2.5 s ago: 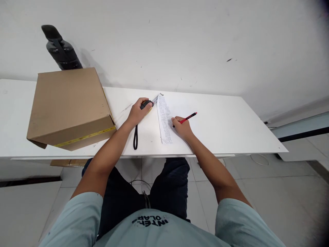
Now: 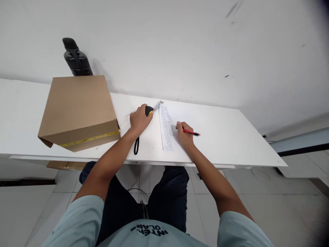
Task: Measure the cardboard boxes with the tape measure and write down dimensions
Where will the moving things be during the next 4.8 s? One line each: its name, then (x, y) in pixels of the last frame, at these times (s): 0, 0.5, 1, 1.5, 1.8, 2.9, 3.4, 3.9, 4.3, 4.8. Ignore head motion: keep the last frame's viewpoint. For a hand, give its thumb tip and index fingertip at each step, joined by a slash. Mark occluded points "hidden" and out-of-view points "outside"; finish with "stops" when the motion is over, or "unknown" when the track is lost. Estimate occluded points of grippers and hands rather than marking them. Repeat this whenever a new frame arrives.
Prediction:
cardboard box with yellow tape: (81, 113) (81, 113) (81, 113) (81, 113) (81, 113) (81, 113) (81, 113) (81, 113) (81, 113) (88, 127)
yellow and black tape measure: (149, 111) (148, 112) (145, 110) (150, 114) (158, 114) (137, 78) (113, 105) (114, 107) (108, 104) (110, 104)
red and black pen: (188, 132) (173, 127) (167, 125) stops
left hand: (152, 114)/(148, 106) (150, 114)/(145, 103) (147, 109)/(134, 100) unknown
right hand: (178, 122)/(178, 130) (176, 125)/(179, 120) (161, 129)/(159, 120) (155, 118)/(149, 112) (160, 117)/(164, 104) (129, 95)/(122, 81) (105, 116)/(107, 109) (105, 118)/(107, 113) (105, 121)/(107, 113) (105, 116)/(105, 107)

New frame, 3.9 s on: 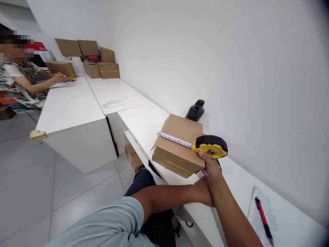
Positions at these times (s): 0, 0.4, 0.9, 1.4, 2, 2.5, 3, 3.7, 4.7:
cardboard box with yellow tape: (178, 145) (178, 145) (178, 144) (177, 144) (177, 144) (181, 141) (188, 139) (186, 137) (195, 157)
yellow and black tape measure: (210, 147) (206, 141) (209, 143) (218, 144) (218, 145) (226, 147) (226, 151) (234, 145) (263, 147)
left hand: (221, 207)/(229, 200) (177, 179)/(177, 178) (173, 132)/(165, 127) (173, 132)/(165, 125) (171, 131)/(164, 125) (173, 131)/(165, 124) (174, 130)/(173, 125) (175, 130)/(169, 122) (186, 156)/(179, 145)
right hand: (198, 150)/(197, 145) (196, 150)/(197, 144) (200, 148)/(200, 141) (209, 149)/(207, 142) (209, 149)/(203, 138) (214, 151)/(210, 141) (220, 155)/(215, 143) (217, 154)/(216, 142) (237, 143)/(242, 138)

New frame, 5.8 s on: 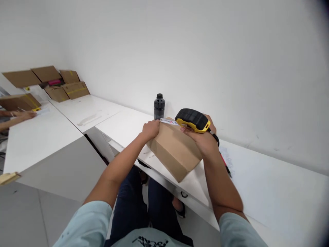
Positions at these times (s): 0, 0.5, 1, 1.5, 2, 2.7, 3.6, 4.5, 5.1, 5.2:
cardboard box with yellow tape: (175, 150) (175, 148) (177, 147) (179, 143) (180, 144) (179, 144) hidden (148, 159) (158, 156) (159, 154)
yellow and black tape measure: (193, 121) (202, 131) (212, 142) (253, 166) (233, 158) (231, 166) (313, 216) (286, 194) (272, 183) (268, 180)
left hand: (159, 123)/(159, 122) (159, 125)/(164, 119) (161, 124)/(165, 120) (161, 122)/(165, 118) (161, 121)/(165, 118) (159, 122)/(161, 118) unknown

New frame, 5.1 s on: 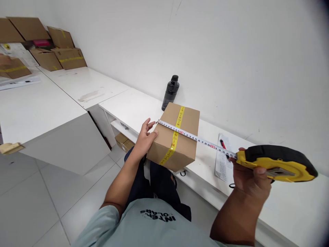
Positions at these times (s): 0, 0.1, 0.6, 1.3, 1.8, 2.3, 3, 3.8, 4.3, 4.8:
cardboard box with yellow tape: (174, 137) (174, 135) (177, 133) (184, 133) (187, 133) (187, 134) (186, 135) (185, 133) (189, 127) (197, 120)
yellow and black tape measure: (278, 163) (274, 161) (281, 165) (244, 152) (228, 146) (226, 148) (233, 146) (191, 121) (211, 104) (211, 104)
red and black pen: (225, 148) (225, 148) (225, 148) (225, 148) (225, 148) (225, 148) (225, 148) (225, 148) (225, 148) (234, 139)
left hand: (157, 131)/(153, 117) (155, 128)/(154, 117) (158, 124)/(161, 116) (163, 123)/(162, 120) (166, 124)/(164, 120) (166, 124)/(164, 121) (166, 122)/(167, 118) (166, 120)/(167, 117) (167, 118)/(169, 116) (173, 106)/(178, 109)
right hand: (251, 165)/(265, 151) (250, 164)/(264, 150) (248, 164)/(271, 155) (223, 152)/(232, 146) (209, 147)/(214, 145) (208, 148)/(212, 145) (216, 144)/(242, 130) (210, 127)/(196, 115) (226, 150)/(234, 156) (229, 144)/(228, 151)

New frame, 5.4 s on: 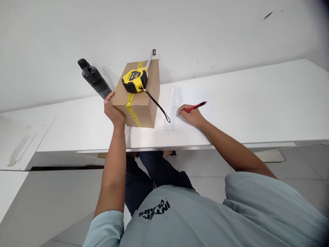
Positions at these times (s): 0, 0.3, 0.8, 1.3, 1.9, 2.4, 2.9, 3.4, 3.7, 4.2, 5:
cardboard box with yellow tape: (138, 95) (137, 95) (137, 95) (137, 95) (137, 95) (137, 95) (137, 101) (137, 101) (136, 99) (137, 97) (138, 101)
left hand: (101, 98)/(113, 93) (102, 99)/(114, 94) (104, 100)/(113, 94) (104, 100)/(113, 93) (104, 100)/(113, 93) stops
right hand: (177, 111)/(178, 114) (175, 109)/(179, 117) (174, 110)/(178, 117) (175, 110)/(179, 117) (175, 110)/(179, 117) (175, 109)/(182, 117) (175, 112)/(181, 119) (176, 111)/(183, 119) (175, 110)/(182, 117) (177, 109)/(186, 116) (177, 110)/(185, 117)

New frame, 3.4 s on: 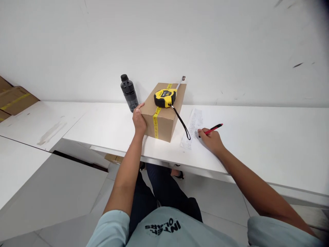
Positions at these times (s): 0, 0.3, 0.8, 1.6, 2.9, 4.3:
cardboard box with yellow tape: (162, 113) (162, 110) (163, 109) (163, 112) (158, 115) (158, 120)
red and black pen: (211, 130) (211, 129) (212, 128) (210, 129) (206, 123) (196, 134)
right hand: (197, 129)/(203, 138) (197, 128)/(202, 137) (198, 128)/(206, 137) (198, 129)/(205, 137) (214, 124)/(217, 119) (153, 105)/(158, 92)

